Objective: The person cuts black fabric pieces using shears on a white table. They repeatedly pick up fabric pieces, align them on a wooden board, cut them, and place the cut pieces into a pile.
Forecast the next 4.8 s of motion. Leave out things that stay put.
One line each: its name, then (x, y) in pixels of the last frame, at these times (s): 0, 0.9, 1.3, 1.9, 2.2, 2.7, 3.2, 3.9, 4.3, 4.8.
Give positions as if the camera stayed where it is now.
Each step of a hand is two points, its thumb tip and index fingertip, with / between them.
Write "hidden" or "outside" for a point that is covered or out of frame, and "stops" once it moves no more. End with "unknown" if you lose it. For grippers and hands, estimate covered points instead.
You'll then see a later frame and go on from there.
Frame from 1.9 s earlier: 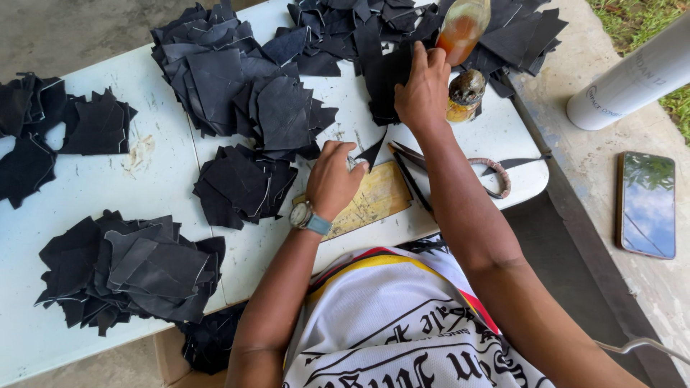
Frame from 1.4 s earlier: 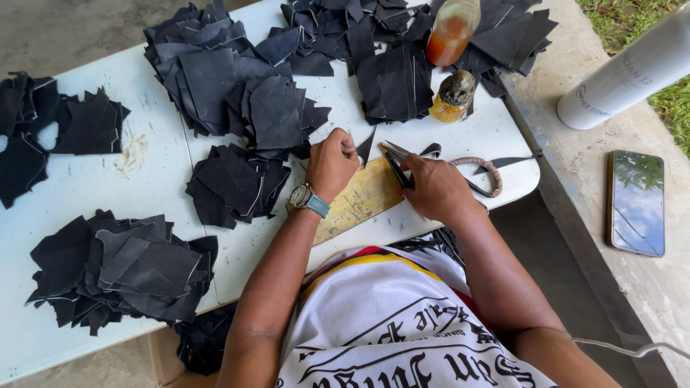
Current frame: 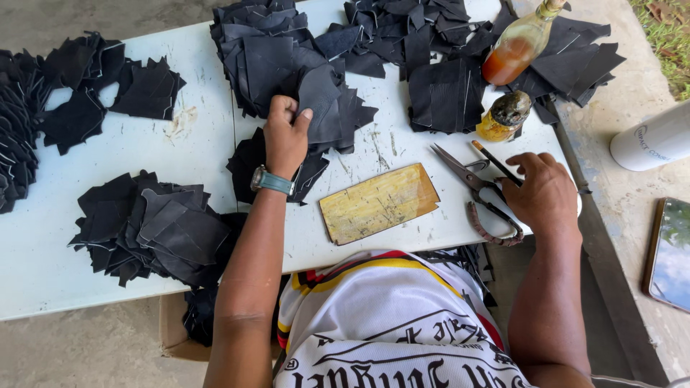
yellowish wooden board: (379, 204) (374, 188) stops
rounded black fabric piece: (321, 105) (346, 164) (374, 172) (374, 172) (381, 168) (375, 177) (405, 162) (417, 172) (410, 179) (414, 184)
notched black fabric piece: (265, 161) (265, 161) (265, 161) (271, 153) (279, 147) (309, 156) (355, 178) (352, 181) (360, 179) (354, 174)
left hand: (310, 111)/(298, 107) (321, 156)/(342, 150) (309, 161)/(301, 147) (280, 176)/(244, 140) (277, 164)/(237, 131) (288, 156)/(286, 144) (338, 173)/(335, 163) (339, 174)/(334, 163) (365, 176)/(354, 149) (401, 225)/(403, 183)
right hand: (508, 181)/(512, 163) (385, 196)/(394, 159) (389, 179)/(387, 157) (397, 178)/(396, 154) (401, 177)/(402, 151) (393, 174)/(399, 150) (410, 169)/(423, 135) (433, 181)/(430, 149) (428, 174)/(429, 164) (453, 162)/(447, 151)

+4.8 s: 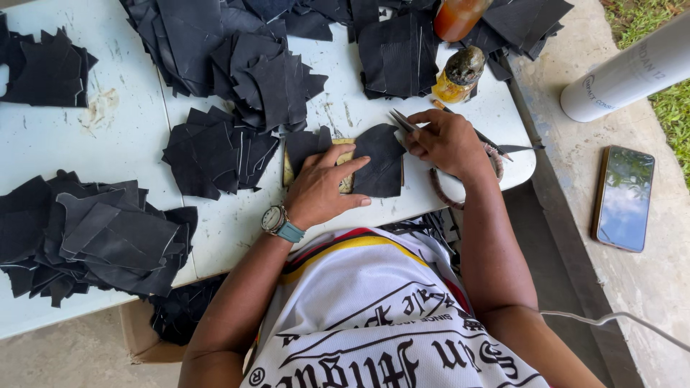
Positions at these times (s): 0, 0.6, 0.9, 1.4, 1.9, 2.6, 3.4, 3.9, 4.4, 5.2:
notched black fabric piece: (312, 154) (311, 151) (317, 166) (338, 169) (342, 166) (339, 165) (343, 158) (339, 157) (340, 166) (336, 171)
left hand: (367, 205)/(366, 160) (369, 208)/(368, 160) (318, 153)/(306, 124) (336, 142)/(337, 133) (344, 139)/(343, 129) (317, 211)/(318, 196) (358, 183)/(358, 169) (353, 187)/(351, 172) (339, 162)/(357, 154) (333, 151)/(335, 135)
right hand: (418, 133)/(411, 121) (381, 180)/(378, 145) (380, 191)/(375, 159) (379, 189)/(376, 164) (357, 185)/(375, 154) (357, 194)/(367, 146) (359, 193)/(368, 147) (389, 165)/(381, 142) (372, 177)/(376, 145) (376, 181)/(375, 148)

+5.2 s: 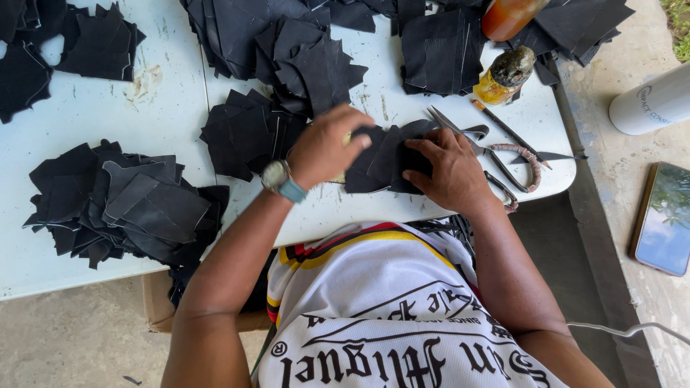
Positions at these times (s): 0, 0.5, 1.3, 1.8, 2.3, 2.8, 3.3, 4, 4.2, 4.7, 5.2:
black pencil with orange end: (510, 133) (510, 133) (510, 133) (510, 133) (510, 133) (516, 125) (430, 117) (420, 153) (429, 104) (431, 146) (536, 110)
notched black fabric piece: (369, 161) (374, 153) (374, 151) (376, 149) (374, 147) (377, 146) (379, 148) (379, 146) (379, 148) (381, 148) (363, 152)
left hand: (368, 141)/(372, 125) (370, 196)/(377, 184) (362, 151)/(378, 137) (383, 182)/(383, 162) (383, 187)/(385, 159) (384, 186)/(385, 160) (387, 188)/(392, 155) (387, 185)/(391, 153) (387, 186)/(393, 151) (388, 187)/(392, 155) (358, 190)/(351, 190)
right hand: (407, 175)/(409, 141) (407, 174)/(410, 142) (392, 181)/(413, 141) (392, 181)/(413, 140) (476, 127)/(476, 120) (510, 126)/(502, 111) (425, 121)/(434, 111) (407, 170)/(409, 159) (416, 124)/(419, 115) (413, 178)/(418, 162) (523, 143)/(533, 138)

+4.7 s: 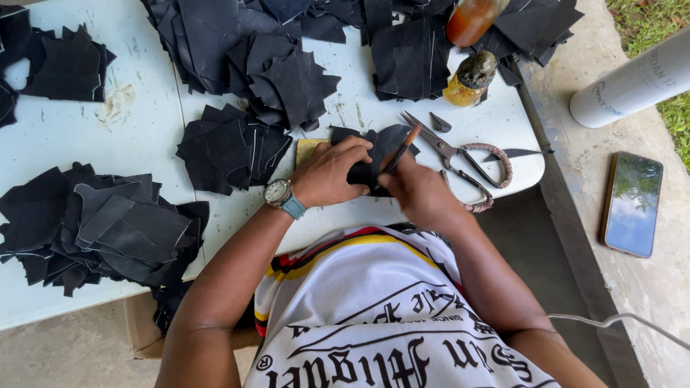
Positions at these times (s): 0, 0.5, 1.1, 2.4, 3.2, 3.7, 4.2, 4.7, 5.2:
metal shears with wrapped handles: (451, 153) (451, 153) (451, 153) (413, 147) (398, 145) (403, 142) (408, 151) (410, 145) (407, 152)
black pencil with orange end: (400, 152) (496, 112) (467, 130) (475, 123) stops
rounded black fabric piece: (392, 157) (392, 157) (393, 171) (351, 55) (360, 51) (374, 83) (375, 104) (384, 121) (379, 131)
notched black fabric piece: (353, 157) (335, 162) (345, 183) stops
left hand: (365, 194)/(366, 162) (335, 199)/(328, 199) (388, 164)/(399, 131) (363, 92)/(354, 31) (383, 82)/(377, 37) (392, 109)/(388, 67) (382, 106)/(384, 63) (390, 127)/(391, 81) (388, 131)/(390, 90)
right hand: (388, 184)/(392, 168) (488, 143)/(497, 138) (480, 142)/(476, 116) (388, 160)/(387, 158) (373, 162)/(382, 175) (378, 160)/(379, 168) (383, 171)/(379, 154) (378, 159)/(378, 154) (391, 167)/(394, 175)

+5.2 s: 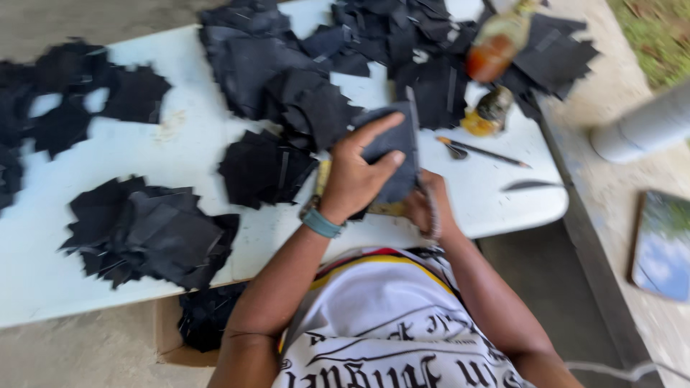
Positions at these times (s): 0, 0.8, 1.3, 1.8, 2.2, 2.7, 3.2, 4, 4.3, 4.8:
metal shears with wrapped handles: (418, 170) (468, 170) stops
yellowish wooden board: (372, 189) (372, 189) (372, 189) (372, 189) (372, 189) (372, 189) (372, 189) (357, 190) (362, 194) (369, 189)
rounded black fabric piece: (388, 149) (390, 202) (422, 162) (402, 143) (403, 137) (412, 99) (426, 84) (415, 89) stops
notched black fabric piece: (358, 202) (353, 182) (358, 166) (393, 146) (398, 142) (410, 96) (422, 81) (413, 86) stops
left hand: (400, 152)/(401, 115) (348, 188)/(328, 150) (354, 168)/(343, 153) (385, 148)/(375, 140) (376, 143)/(364, 128) (402, 107)/(394, 91) (420, 88)/(394, 54) (243, 159)/(235, 148) (241, 158)/(235, 145) (255, 192)/(211, 166)
right hand: (406, 187)/(408, 194) (417, 200)/(413, 163) (429, 166)/(432, 158) (412, 148)/(397, 136) (409, 147)/(405, 132) (427, 154)/(441, 122) (451, 172)/(445, 154) (391, 203)/(387, 181) (395, 203)/(388, 180) (392, 202)/(396, 156)

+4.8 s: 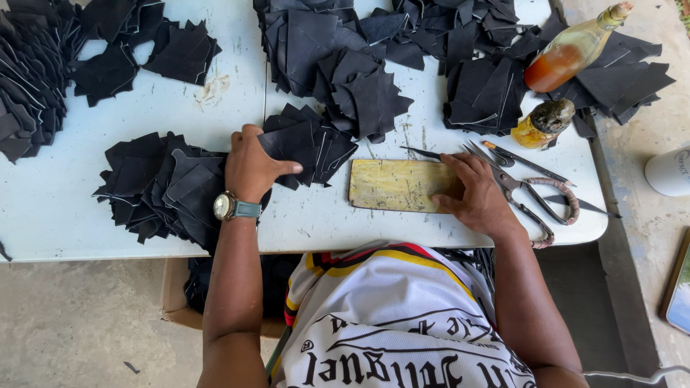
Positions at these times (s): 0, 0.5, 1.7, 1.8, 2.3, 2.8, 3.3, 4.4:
squarish black fabric piece with points: (288, 151) (313, 171) (382, 186) (386, 190) (401, 173) (396, 175) (390, 174) (390, 174)
thin black fabric strip: (424, 152) (422, 153) (436, 145) (450, 155) (428, 224) (453, 226) (466, 226) (466, 228)
left hand: (296, 168)/(258, 134) (301, 140)/(300, 135) (357, 193)/(362, 168) (361, 190)/(367, 165) (374, 178)/(374, 155) (370, 176)/(374, 155) (359, 157)/(359, 136) (380, 108)/(394, 110)
right hand: (432, 201)/(444, 155) (434, 199)/(441, 161) (458, 158)/(450, 147) (471, 171)/(462, 158) (446, 224)/(465, 179) (460, 220)/(456, 213) (457, 216)/(457, 200) (452, 212)/(456, 191)

